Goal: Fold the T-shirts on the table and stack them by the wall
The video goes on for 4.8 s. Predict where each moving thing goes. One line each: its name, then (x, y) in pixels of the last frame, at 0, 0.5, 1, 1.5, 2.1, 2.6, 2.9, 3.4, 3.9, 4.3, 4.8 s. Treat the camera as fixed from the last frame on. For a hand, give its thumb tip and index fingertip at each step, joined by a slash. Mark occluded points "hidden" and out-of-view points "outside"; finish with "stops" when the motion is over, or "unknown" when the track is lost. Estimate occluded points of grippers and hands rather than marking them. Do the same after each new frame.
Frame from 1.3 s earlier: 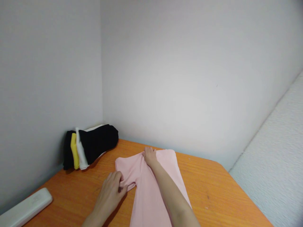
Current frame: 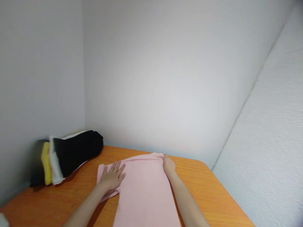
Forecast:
pink T-shirt: (143, 192) (140, 201) (144, 207) (149, 208) (143, 209) (137, 212) (138, 221) (138, 221) (138, 221) (138, 221) outside
left hand: (124, 173)/(124, 165) (126, 171)/(127, 163) (117, 168)/(120, 166) (104, 184)/(99, 190) (105, 197)/(110, 192) (110, 179)/(115, 179) (133, 191)/(132, 178) (132, 184)/(132, 172) outside outside outside
right hand: (165, 159)/(164, 159) (136, 219)/(136, 190) outside/(166, 225) (120, 196)/(124, 188) (132, 183)/(135, 172) (128, 184)/(136, 167) (142, 189)/(151, 175) (148, 204)/(150, 182) outside outside outside

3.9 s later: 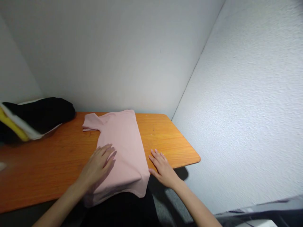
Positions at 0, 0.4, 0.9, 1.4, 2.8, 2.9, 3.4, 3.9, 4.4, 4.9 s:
pink T-shirt: (121, 151) (121, 151) (119, 160) (119, 150) (112, 133) (112, 133) (116, 134) (120, 137) (121, 139) (118, 138)
left hand: (113, 159)/(116, 150) (83, 207)/(83, 199) (81, 208)/(87, 203) unknown
right hand: (151, 170)/(149, 157) (151, 189)/(149, 182) (149, 184)/(150, 191) (142, 167)/(143, 166) (111, 138)/(115, 126) (107, 133)/(112, 122) (103, 133)/(109, 121) (108, 133)/(107, 122) (130, 123)/(130, 122) (126, 119)/(126, 118)

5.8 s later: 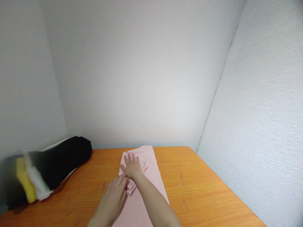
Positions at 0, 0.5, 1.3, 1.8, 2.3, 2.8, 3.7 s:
pink T-shirt: (141, 192) (142, 183) (139, 212) stops
left hand: (124, 189)/(129, 182) (133, 200)/(136, 183) (134, 193)/(136, 179) (135, 193)/(135, 179) outside/(148, 207) outside/(135, 223) outside
right hand: (121, 164)/(125, 155) (141, 156)/(147, 150) (139, 179)/(140, 164) outside/(146, 223) outside outside outside

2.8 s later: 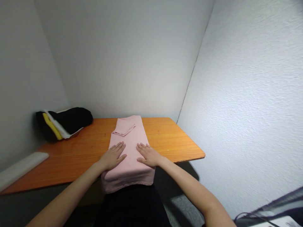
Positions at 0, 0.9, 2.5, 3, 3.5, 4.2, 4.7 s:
left hand: (126, 156)/(125, 146) (119, 163)/(121, 153) unknown
right hand: (137, 160)/(136, 147) (144, 165)/(143, 152) (150, 172)/(142, 169) unknown

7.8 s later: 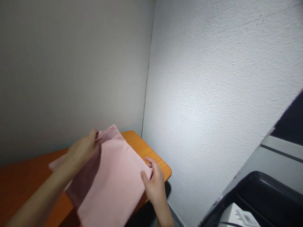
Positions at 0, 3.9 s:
pink T-shirt: (111, 177) (112, 201)
left hand: (97, 143)/(95, 140) outside
right hand: (145, 173)/(145, 160) (61, 222)/(71, 202)

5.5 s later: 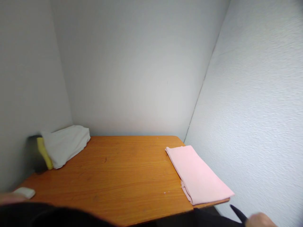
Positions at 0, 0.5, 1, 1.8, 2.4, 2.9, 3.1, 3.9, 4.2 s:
black T-shirt with white logo: hidden (131, 182) (125, 179) (125, 179) (124, 177) (128, 177) (129, 168) stops

